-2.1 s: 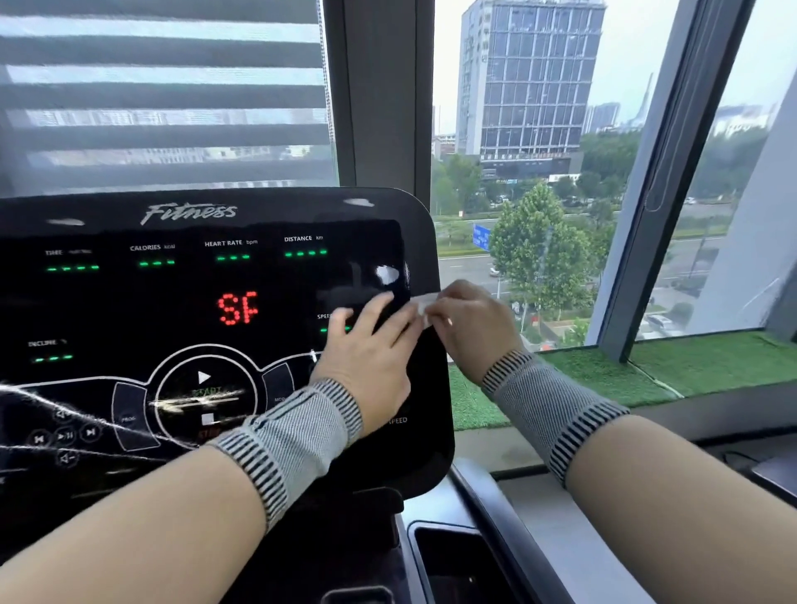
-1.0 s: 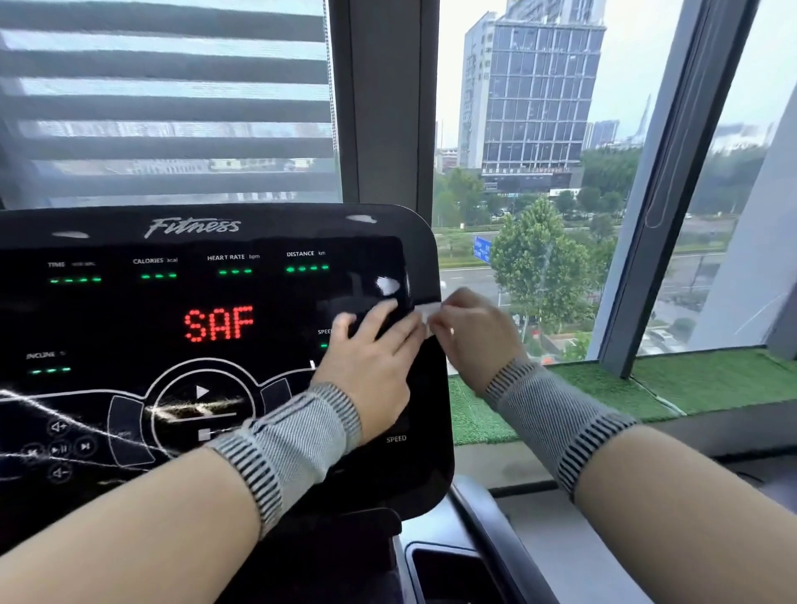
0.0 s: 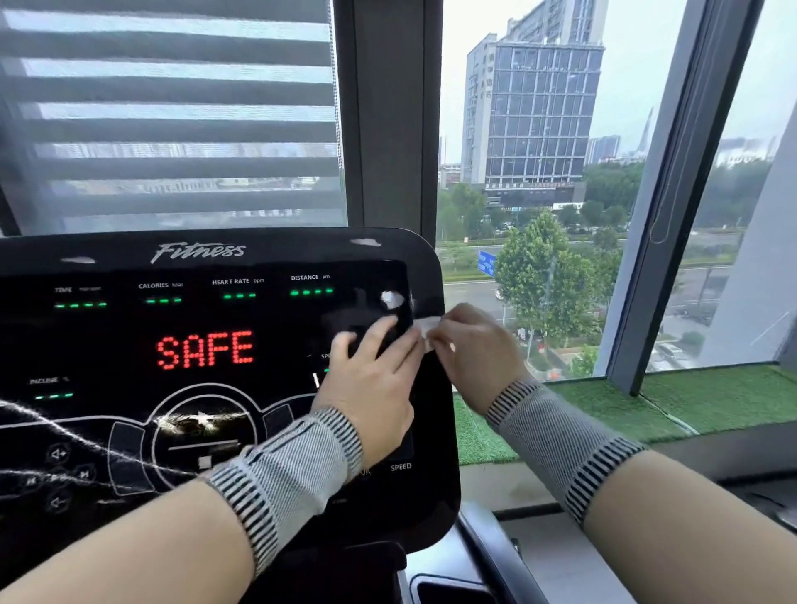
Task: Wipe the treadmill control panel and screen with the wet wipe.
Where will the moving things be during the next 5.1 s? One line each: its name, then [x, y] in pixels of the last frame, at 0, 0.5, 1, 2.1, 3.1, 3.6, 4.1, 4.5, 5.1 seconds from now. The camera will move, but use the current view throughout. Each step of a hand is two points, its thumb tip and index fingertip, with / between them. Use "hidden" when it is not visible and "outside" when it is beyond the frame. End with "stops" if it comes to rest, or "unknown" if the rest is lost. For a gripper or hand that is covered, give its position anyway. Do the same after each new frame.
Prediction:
white wet wipe: [426, 329] [426, 319] [419, 274] [414, 259] [392, 226] [396, 227] [380, 233] [392, 234] [352, 238]
left hand: [398, 408]/[407, 348] [398, 393]/[407, 336] [410, 327]/[415, 265] [355, 265]/[348, 210] [331, 257]/[328, 205] stops
right hand: [436, 342]/[438, 346] [435, 334]/[437, 337] [427, 281]/[426, 286] [421, 251]/[424, 253] [390, 217]/[389, 224] [399, 221]/[399, 225] [386, 228]/[389, 231] [395, 232]/[396, 227] [357, 234]/[355, 236]

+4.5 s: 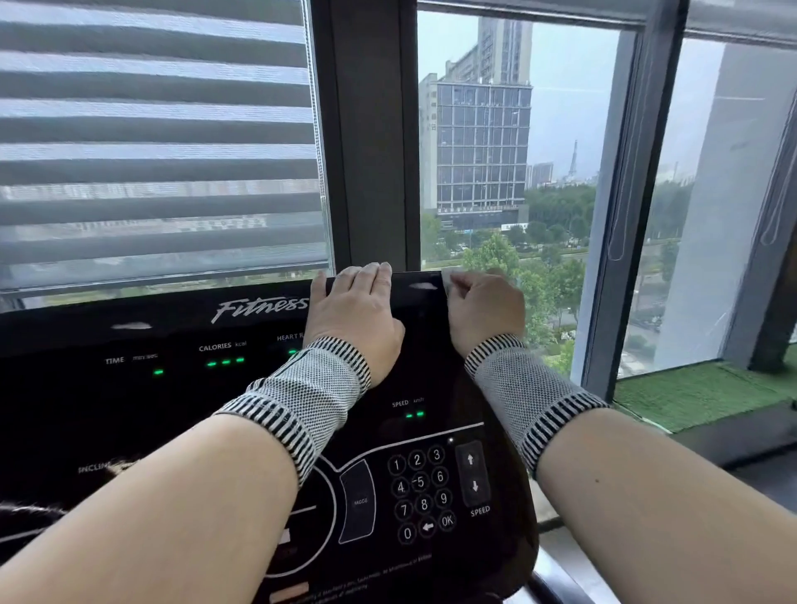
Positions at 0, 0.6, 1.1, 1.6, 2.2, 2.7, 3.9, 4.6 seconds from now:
white wet wipe: [447, 276] [411, 283] [405, 292] [447, 275] [429, 278] [437, 275] [408, 279] [399, 276]
left hand: [395, 306]/[383, 251] [392, 304]/[383, 251] [393, 305]/[384, 249] [392, 307]/[386, 251] [354, 306]/[341, 254] [351, 309]/[341, 253] [351, 308]/[341, 252] [320, 313]/[307, 256]
right hand: [453, 275]/[448, 269] [419, 280]/[412, 281] [414, 290]/[396, 291] [454, 268]/[447, 265] [435, 270]/[431, 273] [441, 270]/[438, 265] [416, 270]/[415, 269] [410, 274]/[406, 283]

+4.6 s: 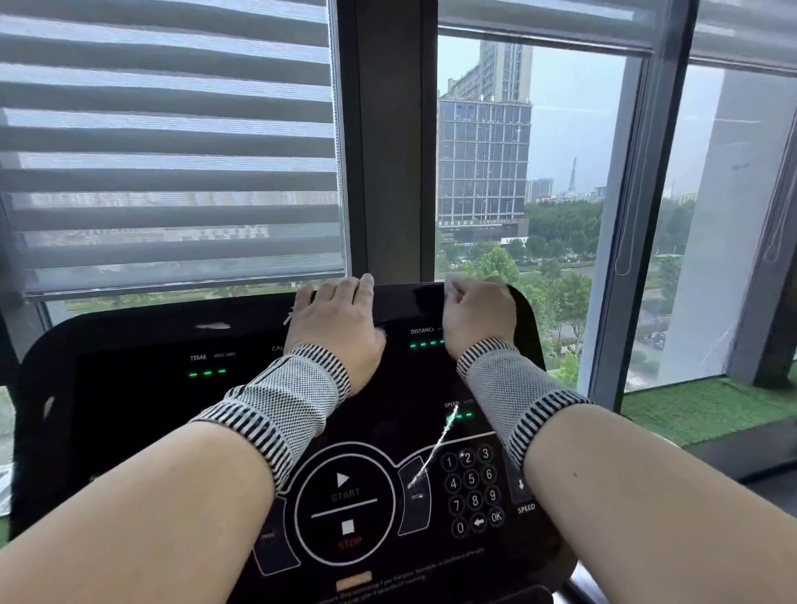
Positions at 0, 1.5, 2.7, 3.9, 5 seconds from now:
white wet wipe: [450, 285] [430, 289] [370, 296] [386, 295] [343, 293]
left hand: [380, 317]/[367, 265] [361, 313]/[349, 264] [360, 323]/[346, 265] [343, 318]/[333, 264] [302, 320]/[291, 275]
right hand: [461, 283]/[455, 292] [439, 284]/[434, 289] [372, 291]/[371, 288] [392, 299]/[382, 294] [343, 288]/[345, 286]

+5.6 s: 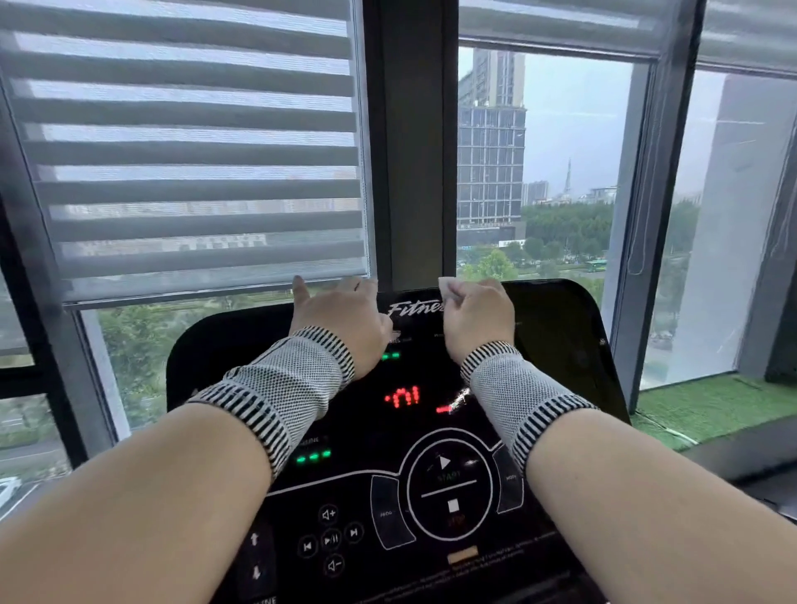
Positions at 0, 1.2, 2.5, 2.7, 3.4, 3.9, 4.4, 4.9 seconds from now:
white wet wipe: [448, 289] [377, 301] [404, 295] [391, 295] [363, 302] [376, 296] [368, 296] [357, 300]
left hand: [384, 307]/[370, 272] [358, 323]/[353, 275] [315, 331]/[311, 281] [313, 333]/[311, 281] [313, 333]/[311, 279] [311, 334]/[310, 276] [278, 338]/[275, 281] [281, 336]/[276, 282]
right hand: [452, 286]/[446, 285] [380, 298]/[378, 296] [405, 293]/[400, 292] [393, 294]/[389, 293] [364, 298]/[363, 298] [381, 294]/[378, 293] [371, 297]/[370, 298] [360, 298]/[346, 312]

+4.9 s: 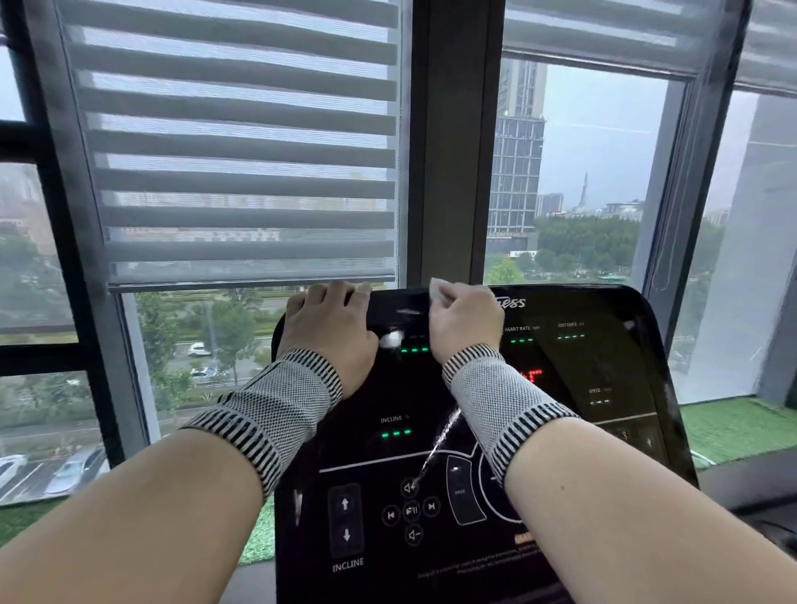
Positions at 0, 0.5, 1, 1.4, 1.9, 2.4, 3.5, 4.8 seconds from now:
white wet wipe: [440, 291] [404, 298] [404, 297] [436, 291] [398, 301] [380, 305] [443, 454] [436, 430]
left hand: [372, 320]/[365, 271] [372, 321]/[363, 270] [372, 321]/[365, 271] [371, 322]/[365, 271] [330, 316]/[326, 276] [332, 321]/[327, 274] [416, 442]/[409, 448] [425, 396]/[426, 401]
right hand: [442, 289]/[429, 302] [408, 295]/[407, 290] [412, 295]/[415, 291] [435, 288]/[439, 286] [404, 302]/[407, 295] [385, 302]/[377, 302] [462, 456]/[475, 445] [430, 408]/[434, 416]

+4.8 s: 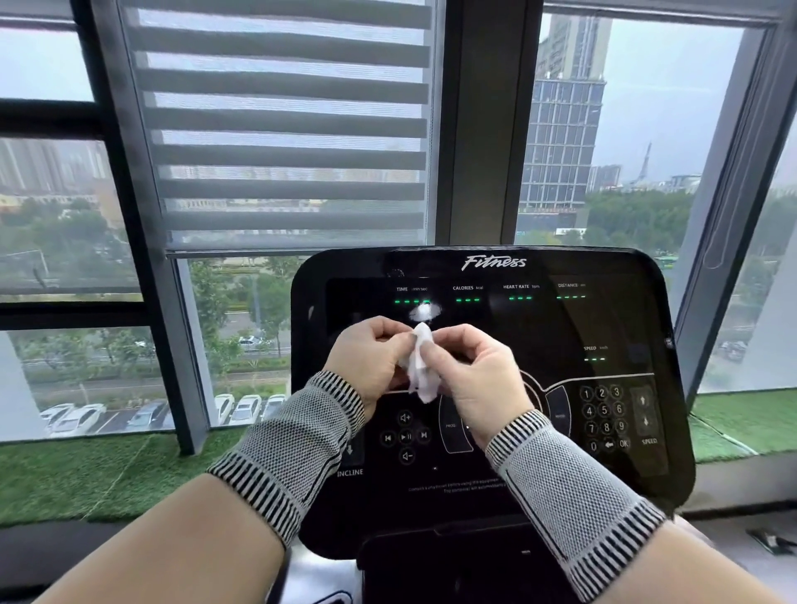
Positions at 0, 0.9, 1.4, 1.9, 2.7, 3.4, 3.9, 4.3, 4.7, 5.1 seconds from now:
white wet wipe: [423, 362] [453, 297] [444, 359] [469, 364] [459, 371] [456, 360] [447, 358] [468, 343] [454, 352] [450, 345]
left hand: [417, 335]/[418, 339] [405, 309]/[412, 308] [459, 325]/[440, 340] [439, 327]/[432, 320] [454, 331]/[465, 357] [417, 327]/[428, 328] [430, 297]/[438, 316] [419, 278]/[436, 311] [443, 327]/[443, 333] [436, 325]/[446, 317]
right hand: [416, 341]/[421, 350] [443, 275]/[447, 282] [444, 353]/[439, 350] [481, 326]/[494, 338] [457, 346]/[450, 347] [482, 333]/[477, 335] [452, 351]/[444, 353] [481, 313]/[451, 315] [483, 305]/[471, 313] [453, 334]/[450, 326]

